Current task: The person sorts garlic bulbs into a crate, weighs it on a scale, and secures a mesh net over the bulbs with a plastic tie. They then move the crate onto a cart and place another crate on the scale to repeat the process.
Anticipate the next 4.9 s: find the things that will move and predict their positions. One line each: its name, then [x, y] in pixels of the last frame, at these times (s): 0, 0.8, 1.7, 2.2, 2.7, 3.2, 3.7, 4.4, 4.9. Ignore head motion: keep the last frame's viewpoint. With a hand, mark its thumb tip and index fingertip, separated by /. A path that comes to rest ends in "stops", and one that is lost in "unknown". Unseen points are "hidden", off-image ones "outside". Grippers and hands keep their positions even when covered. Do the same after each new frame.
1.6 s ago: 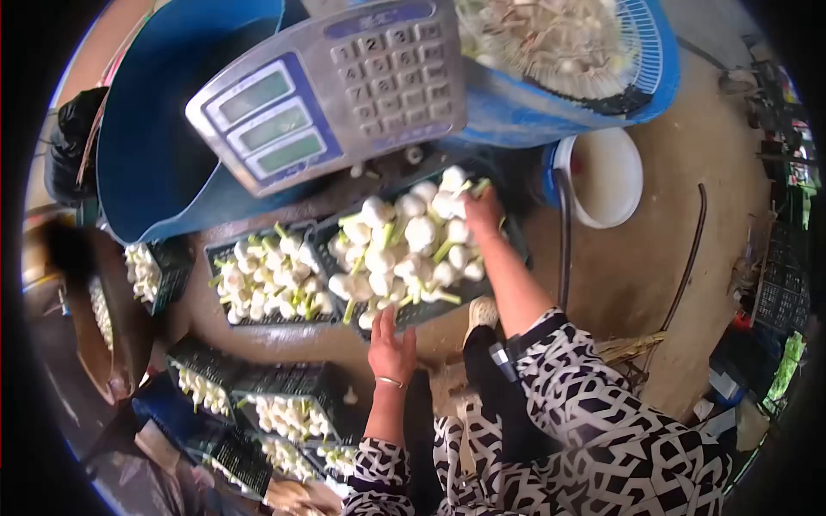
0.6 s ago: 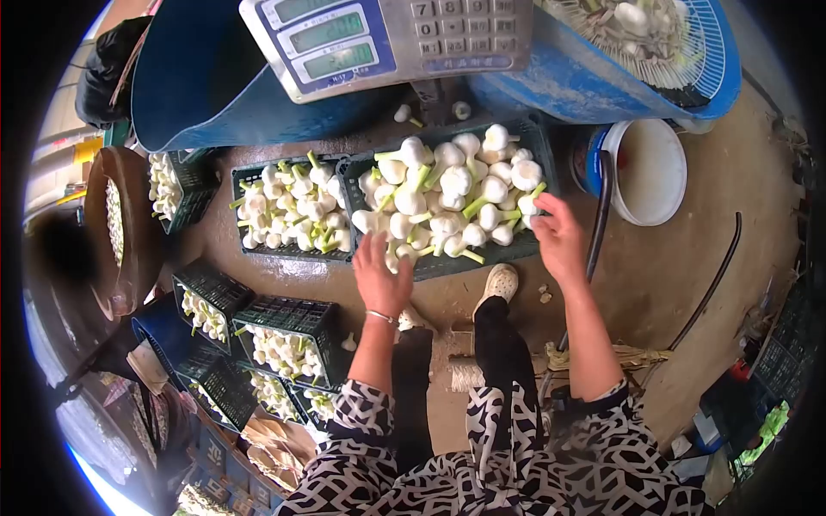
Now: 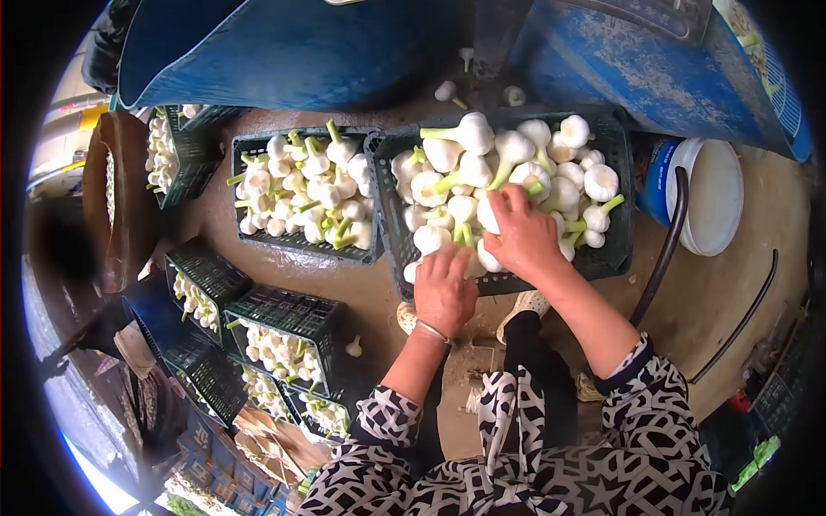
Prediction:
garlic bulb with green stem: [454, 262] [389, 226] [641, 388] hidden hidden hidden hidden hidden hidden
handful of garlic bulbs: [496, 213] [511, 196] [650, 412] hidden hidden hidden hidden hidden hidden
pair of garlic bulbs: hidden hidden hidden hidden [605, 205] [568, 150] hidden hidden hidden
left hand: [473, 286]/[468, 250] [366, 216]/[388, 202] [664, 391]/[697, 322] unknown
right hand: [492, 235]/[496, 198] [501, 214]/[486, 197] [673, 423]/[681, 397] unknown

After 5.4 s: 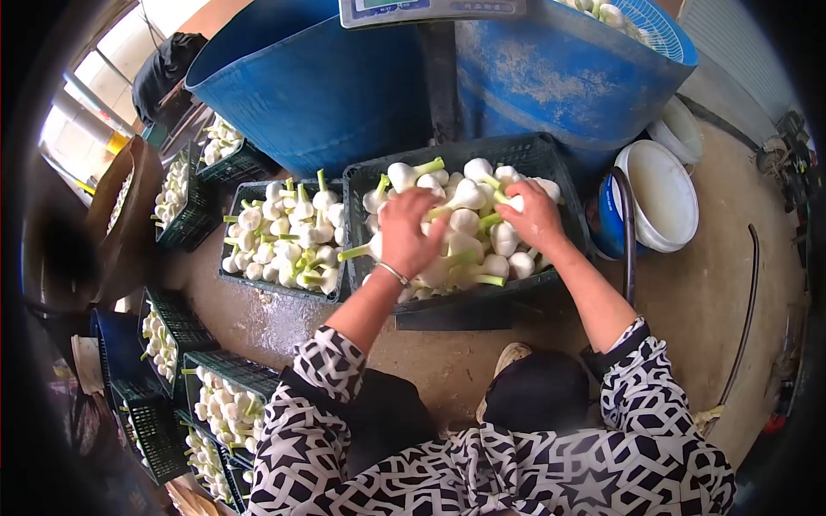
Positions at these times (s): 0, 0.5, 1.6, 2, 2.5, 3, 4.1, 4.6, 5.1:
garlic bulb with green stem: hidden hidden hidden hidden hidden [609, 70] [516, 207] [515, 209] hidden
left hand: [449, 225]/[443, 204] [391, 214]/[388, 187] [458, 251]/[439, 228] [449, 244]/[432, 229] [457, 245]/[433, 227] [488, 260]/[482, 226] [452, 233]/[446, 201] [437, 186]/[452, 177] [449, 195]/[448, 192]
right hand: [501, 204]/[512, 192] [511, 156]/[507, 140] outside [308, 92]/[302, 84] outside [624, 76]/[615, 60] [527, 228]/[522, 223] [524, 174]/[511, 162] [510, 187]/[500, 182]

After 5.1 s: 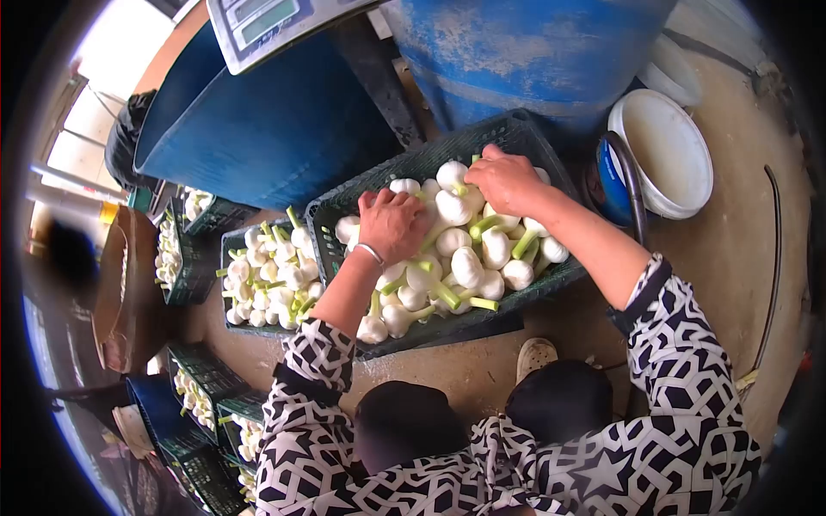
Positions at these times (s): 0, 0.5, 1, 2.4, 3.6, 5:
green mesh net: hidden hidden [445, 311] [463, 306] [461, 280] [447, 179]
left hand: [417, 214]/[417, 209] [476, 224]/[471, 184] [315, 303]/[312, 295] [321, 346]/[323, 351] [288, 279]/[294, 283] [306, 206]/[312, 215]
right hand: [487, 187]/[475, 182] [563, 134]/[561, 108] [579, 227]/[566, 237] [610, 175]/[603, 182] [639, 136]/[633, 133] [548, 152]/[551, 156]

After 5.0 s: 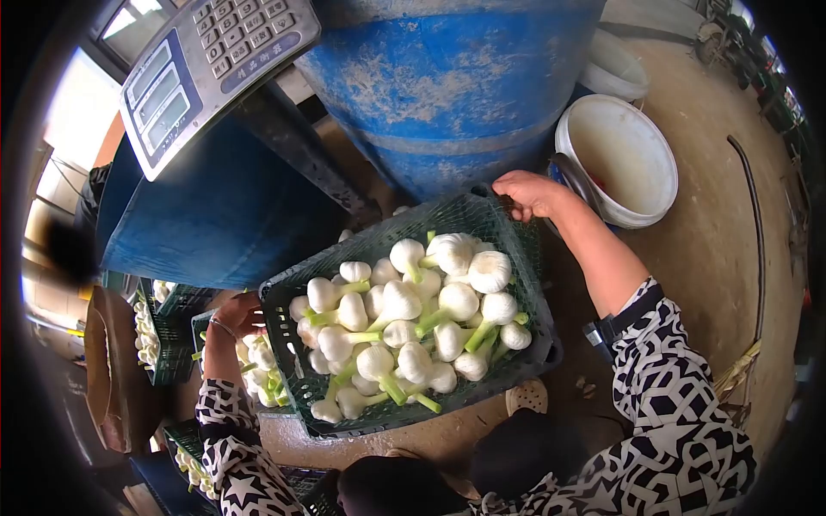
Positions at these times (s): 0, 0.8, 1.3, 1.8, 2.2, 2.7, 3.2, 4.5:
green mesh net: [394, 239] [385, 240] [377, 212] [362, 273] [380, 243] stops
left hand: [258, 291]/[265, 298] [243, 270]/[243, 274] [227, 296]/[226, 291] [163, 344]/[164, 338] [296, 423]/[260, 369] [238, 413]/[239, 402] [249, 417]/[240, 407] [258, 426]/[249, 409]
right hand: [492, 193]/[495, 197] [500, 194]/[491, 200] [485, 144]/[484, 140] [555, 233]/[549, 215] [644, 300]/[640, 282] [529, 342]/[528, 329] [531, 344]/[533, 341] [524, 347]/[525, 334]

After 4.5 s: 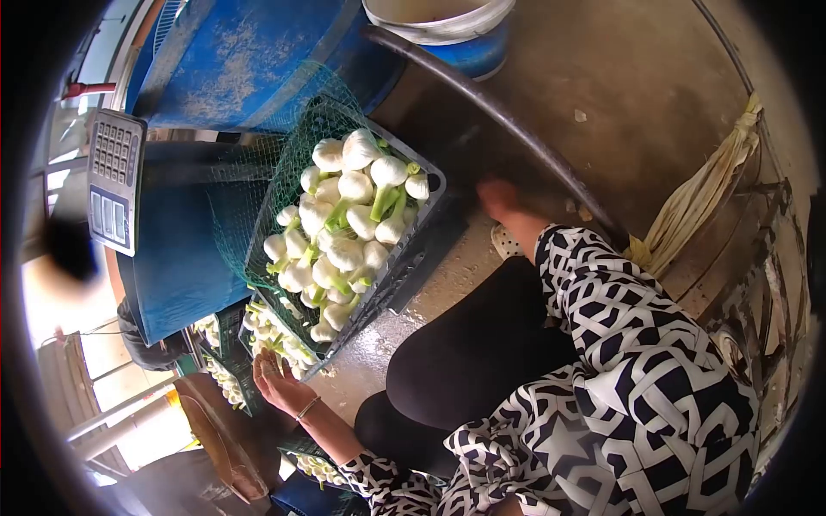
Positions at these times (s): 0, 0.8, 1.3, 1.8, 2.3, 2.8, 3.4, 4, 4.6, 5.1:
green mesh net: [294, 187] [294, 187] [294, 187] [294, 187] [294, 187] [294, 187] [294, 187] [294, 187] [307, 198] [295, 216]
green plastic tie: hidden hidden hidden hidden hidden hidden [442, 275] [319, 372] [319, 341] [276, 360]
left hand: [263, 364]/[257, 357] [267, 374]/[263, 367] [266, 370]/[262, 365] [269, 364]/[267, 357] [269, 361]/[266, 354] [269, 365]/[267, 357] [366, 342]/[345, 310] [313, 370]/[321, 358] [266, 340]/[269, 333] [273, 350]/[239, 330]
right hand: [483, 196]/[479, 184] [473, 203]/[474, 196] [499, 197]/[498, 196] [488, 200]/[489, 197] [499, 192]/[498, 190] [492, 195]/[495, 194] [463, 277]/[463, 269] [327, 398]/[311, 363] [274, 352]/[220, 303] [248, 356]/[252, 346]

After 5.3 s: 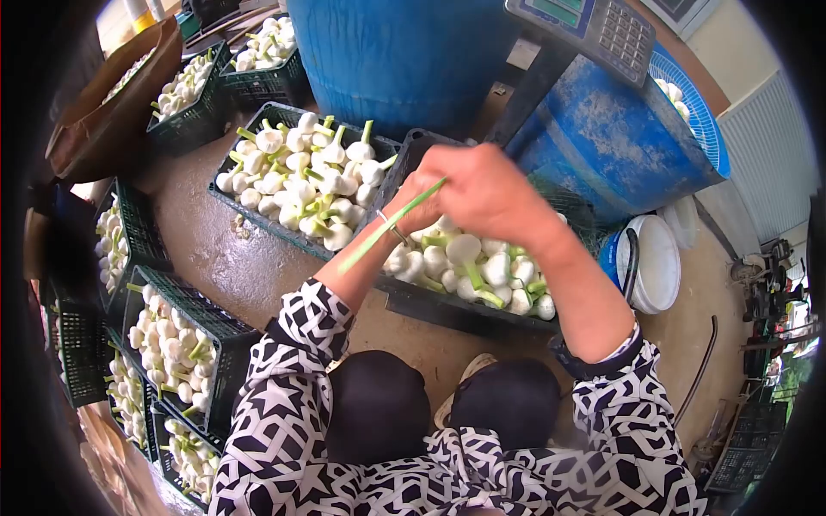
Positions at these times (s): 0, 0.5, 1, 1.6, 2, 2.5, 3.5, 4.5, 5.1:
green mesh net: [529, 206] [529, 204] [569, 221] [541, 212] [530, 211] [520, 214] [513, 202] [523, 235] [503, 240]
green plastic tie: [394, 222] [445, 256] [509, 206] [629, 280] [550, 190] [567, 214] [596, 261] [612, 194] [554, 199]
left hand: [462, 200]/[467, 183] [469, 185]/[482, 173] [504, 220]/[510, 210] [490, 208]/[503, 211] [516, 210]/[512, 217] [505, 199]/[510, 204] [534, 226]/[528, 168] [542, 243]/[530, 235] [540, 257]/[549, 245]
right hand: [434, 177]/[441, 174] [470, 221]/[477, 220] [536, 209]/[534, 193] [625, 262]/[640, 228] [532, 232]/[536, 226] [605, 234]/[616, 207] [516, 220]/[516, 212] [624, 175]/[608, 163] [588, 161]/[580, 150]

